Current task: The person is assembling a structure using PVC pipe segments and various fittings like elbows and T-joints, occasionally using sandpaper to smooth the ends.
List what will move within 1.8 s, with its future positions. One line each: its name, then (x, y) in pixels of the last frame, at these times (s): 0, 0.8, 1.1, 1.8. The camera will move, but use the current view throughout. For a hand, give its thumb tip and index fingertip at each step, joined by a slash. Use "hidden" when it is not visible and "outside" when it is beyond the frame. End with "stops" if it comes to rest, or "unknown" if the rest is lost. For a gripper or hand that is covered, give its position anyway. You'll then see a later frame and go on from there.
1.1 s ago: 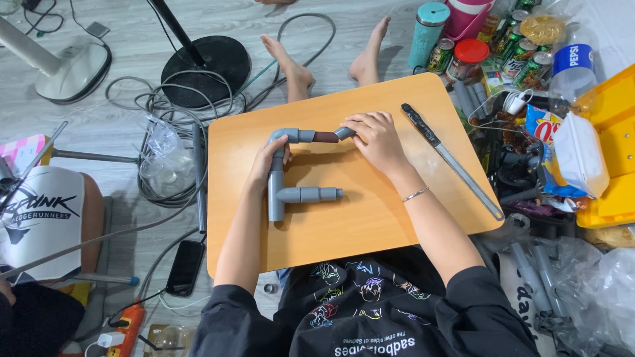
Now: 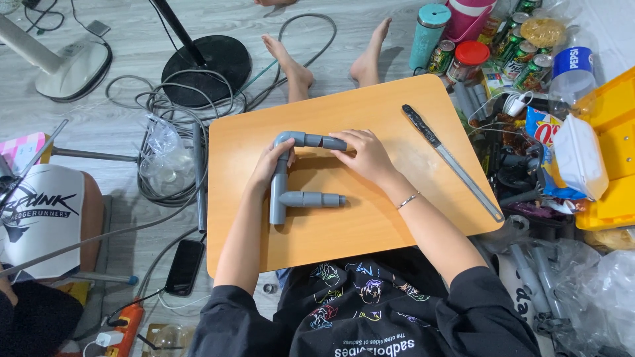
gray F-shaped PVC pipe assembly: (283, 178) (285, 181) (285, 180) (258, 195)
short gray PVC connector piece: (334, 144) (337, 146) (338, 144) (277, 167)
left hand: (291, 137)/(289, 156) (296, 141)/(294, 151) (295, 139)/(293, 150) (231, 146)/(257, 134)
right hand: (332, 152)/(329, 136) (338, 134)/(334, 139) (332, 147)/(331, 139) (321, 175)/(321, 153)

